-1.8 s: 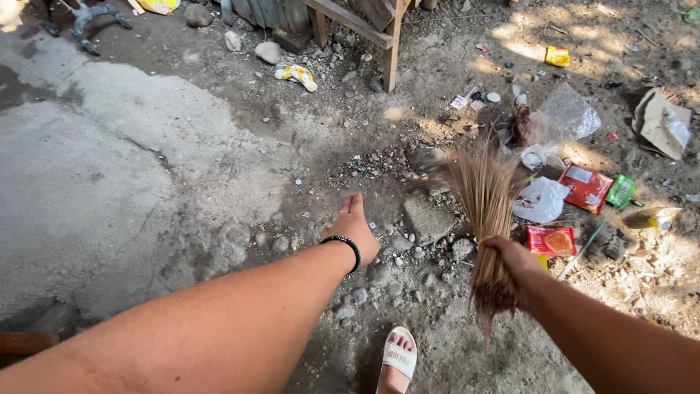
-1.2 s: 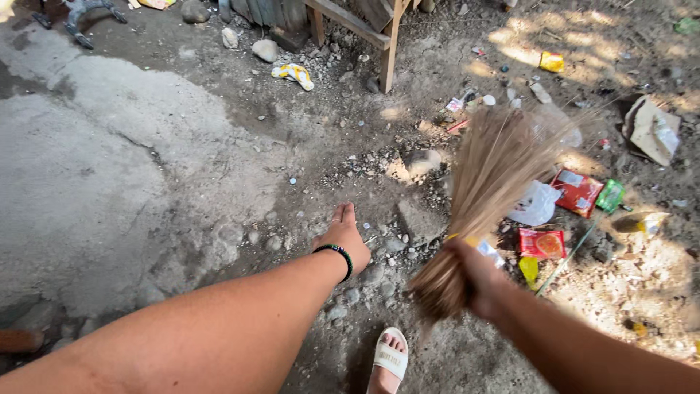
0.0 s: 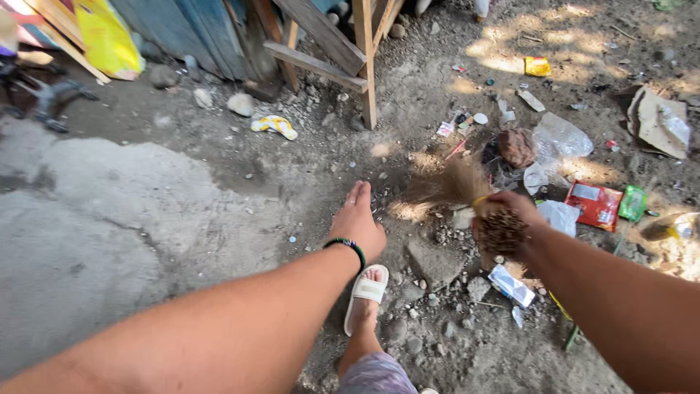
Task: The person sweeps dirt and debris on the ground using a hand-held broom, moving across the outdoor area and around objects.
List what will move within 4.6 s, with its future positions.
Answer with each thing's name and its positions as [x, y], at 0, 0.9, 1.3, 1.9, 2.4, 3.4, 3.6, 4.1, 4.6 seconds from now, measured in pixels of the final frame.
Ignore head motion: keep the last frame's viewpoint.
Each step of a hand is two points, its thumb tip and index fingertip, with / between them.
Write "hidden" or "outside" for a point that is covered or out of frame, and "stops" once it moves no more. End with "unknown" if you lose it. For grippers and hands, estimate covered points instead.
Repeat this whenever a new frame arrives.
stick broom with yellow band: [481, 202] [482, 232] [542, 256] [580, 275] [531, 253] [480, 291] [553, 271] [495, 275] [511, 295]
red and orange sachet: [531, 327] [531, 327] [531, 327] [531, 327] [531, 327] [573, 172] [516, 172] stops
white plastic bag: [559, 217] [559, 217] [559, 217] [646, 218] [657, 92] [612, 106] stops
brown coconut shell: [515, 147] [488, 189] [474, 210] [527, 176] [453, 133] stops
clear plastic bag: [561, 138] [532, 147] [517, 151] [550, 138] [511, 96] [511, 96] [511, 96] [511, 96] hidden
green wrapper: [632, 202] [632, 202] [632, 202] [634, 267] [527, 180] stops
silver foil wrapper: [511, 285] [511, 285] [511, 285] [511, 285] [511, 285] [473, 221] [508, 140] stops
yellow plastic scrap: [496, 292] [496, 292] [496, 292] [496, 292] [496, 292] [496, 292] [496, 292] [496, 292] [615, 122]
left hand: [375, 222]/[362, 180] [379, 239]/[385, 198] [412, 250]/[420, 202] [439, 258]/[433, 210] [417, 242]/[424, 197] [381, 248]/[387, 201] [384, 245]/[388, 199] [385, 245]/[394, 202] [429, 269]/[444, 224]
right hand: [491, 194]/[477, 207] [474, 257]/[456, 266] [559, 271]/[535, 275] [589, 297]/[572, 314] [545, 262]/[533, 283] [512, 289]/[493, 301] [563, 274]/[552, 287] [527, 269]/[514, 282] [542, 307]/[519, 311]

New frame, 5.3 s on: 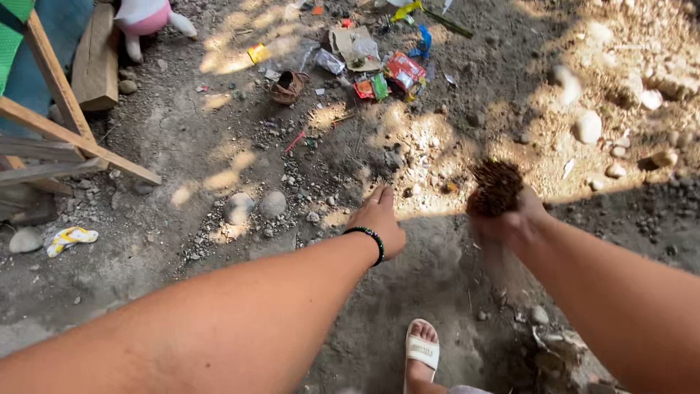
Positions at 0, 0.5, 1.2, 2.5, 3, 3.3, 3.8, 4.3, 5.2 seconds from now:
stick broom with yellow band: [495, 197] [589, 304] [656, 348] [562, 127] [524, 20] [390, 146] [346, 108] [339, 74] [304, 71]
red and orange sachet: [364, 90] [364, 90] [364, 90] [364, 90] [364, 90] [355, 38] outside outside outside
brown coconut shell: [289, 86] [289, 86] [289, 86] [289, 86] [289, 86] [289, 86] [289, 86] [289, 86] [209, 109]
left hand: [394, 230]/[386, 185] [443, 250]/[447, 205] [519, 267]/[532, 216] [443, 151]/[438, 107] [405, 156]/[370, 117] [341, 211]/[302, 177] [254, 253]/[218, 219] [241, 233]/[206, 201] [238, 259]/[202, 234]
right hand: [492, 177]/[481, 180] [573, 304]/[554, 314] [636, 348]/[618, 348] [563, 151]/[539, 171] [534, 2]/[511, 31] [413, 138]/[407, 158] [350, 131]/[354, 149] [340, 93]/[347, 106] [298, 106]/[301, 119]

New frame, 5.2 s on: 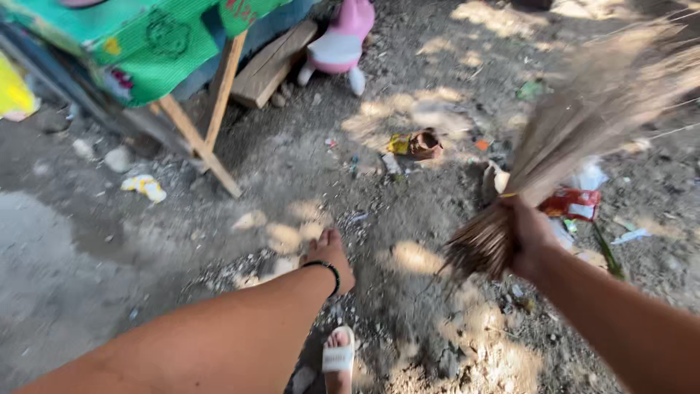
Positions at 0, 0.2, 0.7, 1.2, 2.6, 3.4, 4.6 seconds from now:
stick broom with yellow band: [536, 170] [413, 211] [491, 188] [497, 184] [458, 200] [506, 169] [626, 200]
red and orange sachet: [606, 109] [576, 118] stops
brown coconut shell: [424, 144] [416, 139] [446, 152] hidden [589, 366] stops
small yellow packet: [399, 143] [399, 143] [399, 143] [421, 149] [491, 68] stops
left hand: [344, 274]/[330, 227] [340, 265]/[324, 219] [339, 267]/[323, 218] [340, 254]/[325, 209] [357, 210]/[350, 166] [363, 213]/[365, 171] [436, 230]/[439, 182]
right hand: [503, 194]/[492, 203] [423, 210]/[406, 228] [471, 216]/[465, 233] [506, 176]/[499, 190] [482, 209]/[469, 214] [488, 179]/[477, 194] [637, 197]/[609, 208]

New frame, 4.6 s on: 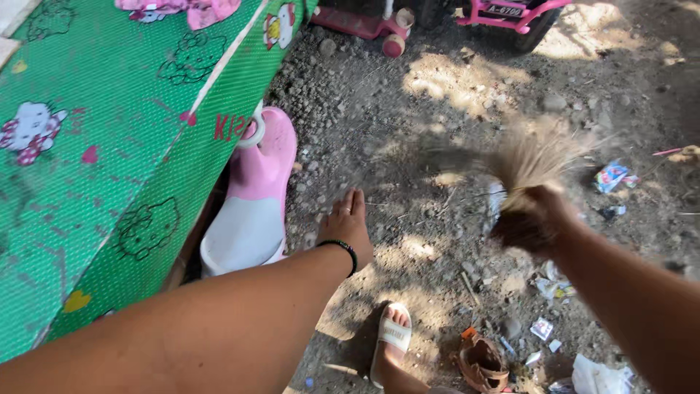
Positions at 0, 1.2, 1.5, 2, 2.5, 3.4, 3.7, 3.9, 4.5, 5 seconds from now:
stick broom with yellow band: [527, 186] outside outside outside outside outside outside outside outside outside
left hand: [357, 244]/[354, 190] outside/[688, 113] outside outside outside outside outside outside outside outside/[617, 347]
right hand: [536, 183]/[514, 195] outside outside outside outside outside outside outside outside outside

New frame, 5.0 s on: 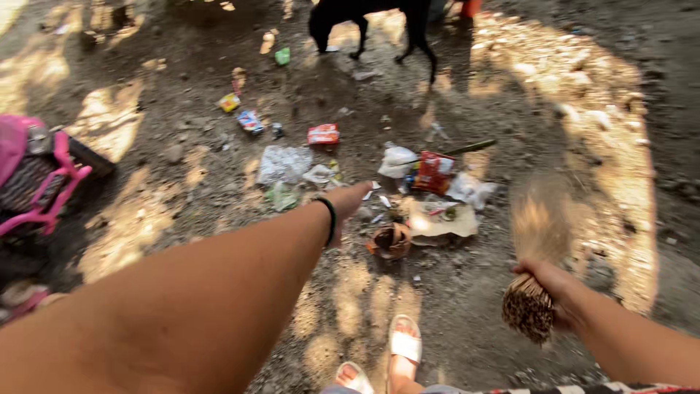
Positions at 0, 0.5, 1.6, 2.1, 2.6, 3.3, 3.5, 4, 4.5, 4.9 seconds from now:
stick broom with yellow band: [536, 257] [382, 179] [572, 214] [573, 138] [472, 112] [453, 90] [505, 59] [457, 64] [509, 10] [416, 26]
large red snack packet: [434, 172] [434, 172] [456, 100] [473, 65] [498, 17] [498, 17] [482, 18] [453, 19] [280, 0] [229, 4]
blue plastic wrapper: hidden hidden [534, 129] [508, 85] [484, 43] [439, 11] [439, 11] [372, 20] [317, 27] [269, 48]
left hand: [374, 181]/[352, 195] [375, 203]/[343, 200] [449, 165]/[418, 156] [466, 148]/[444, 145] [423, 142]/[411, 146] [401, 121]/[404, 133] [400, 113]/[403, 124] [416, 97]/[404, 99] [404, 80]/[393, 87] [368, 102]/[364, 114]
right hand: [507, 261]/[503, 266] [431, 219]/[422, 214] [552, 214]/[546, 240] [614, 171]/[594, 172] [505, 116]/[496, 137] [464, 85]/[459, 102] [534, 67]/[529, 82] [467, 56]/[465, 72] [490, 16]/[486, 29] [440, 15]/[442, 32]

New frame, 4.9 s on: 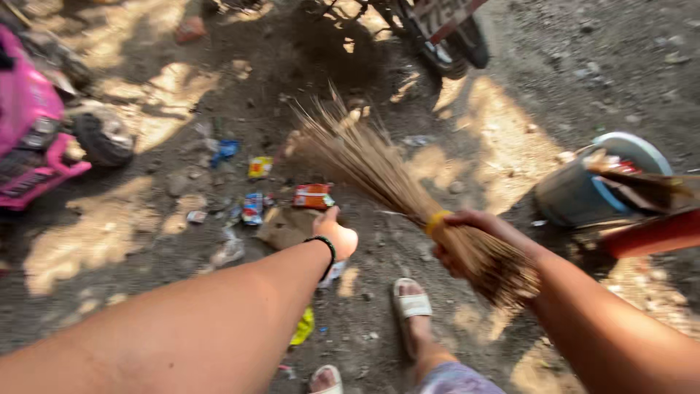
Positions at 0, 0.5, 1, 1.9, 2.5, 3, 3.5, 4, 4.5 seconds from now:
stick broom with yellow band: [416, 206] [473, 214] [426, 191] [310, 126] [259, 210] [241, 159] [225, 161] [219, 274] [181, 319]
red and orange sachet: [313, 196] [313, 196] [313, 196] [313, 196] [313, 196] [244, 155] [145, 96] [124, 109] [124, 109]
white plastic bag: [301, 220] [301, 220] [301, 220] [301, 220] [301, 220] [215, 70] [143, 67] [175, 117] [175, 117]
torn cardboard piece: [287, 227] [287, 227] [287, 227] [287, 227] [287, 227] [180, 76] [153, 117] [129, 154] [129, 154]
brown coconut shell: [239, 199] [239, 199] [239, 199] [239, 199] [239, 199] [232, 54] hidden hidden hidden
blue plastic wrapper: [225, 151] [225, 151] [225, 151] [225, 151] [225, 151] [151, 77] hidden hidden hidden
yellow plastic scrap: [303, 326] hidden hidden hidden hidden [161, 23] [146, 74] hidden hidden
left hand: [340, 205]/[333, 207] [376, 226]/[363, 201] [325, 223]/[311, 199] [263, 238]/[241, 227] [233, 295]/[210, 301] [239, 271]/[218, 276] [196, 300]/[199, 300] [202, 376]/[188, 382] [176, 356]/[156, 349]
right hand: [453, 220]/[441, 240] [469, 206]/[467, 218] [408, 180]/[399, 196] [324, 129]/[319, 140] [264, 177]/[259, 189] [252, 166]/[261, 176] [229, 191]/[240, 196] [220, 240]/[217, 253] [182, 316]/[189, 333]

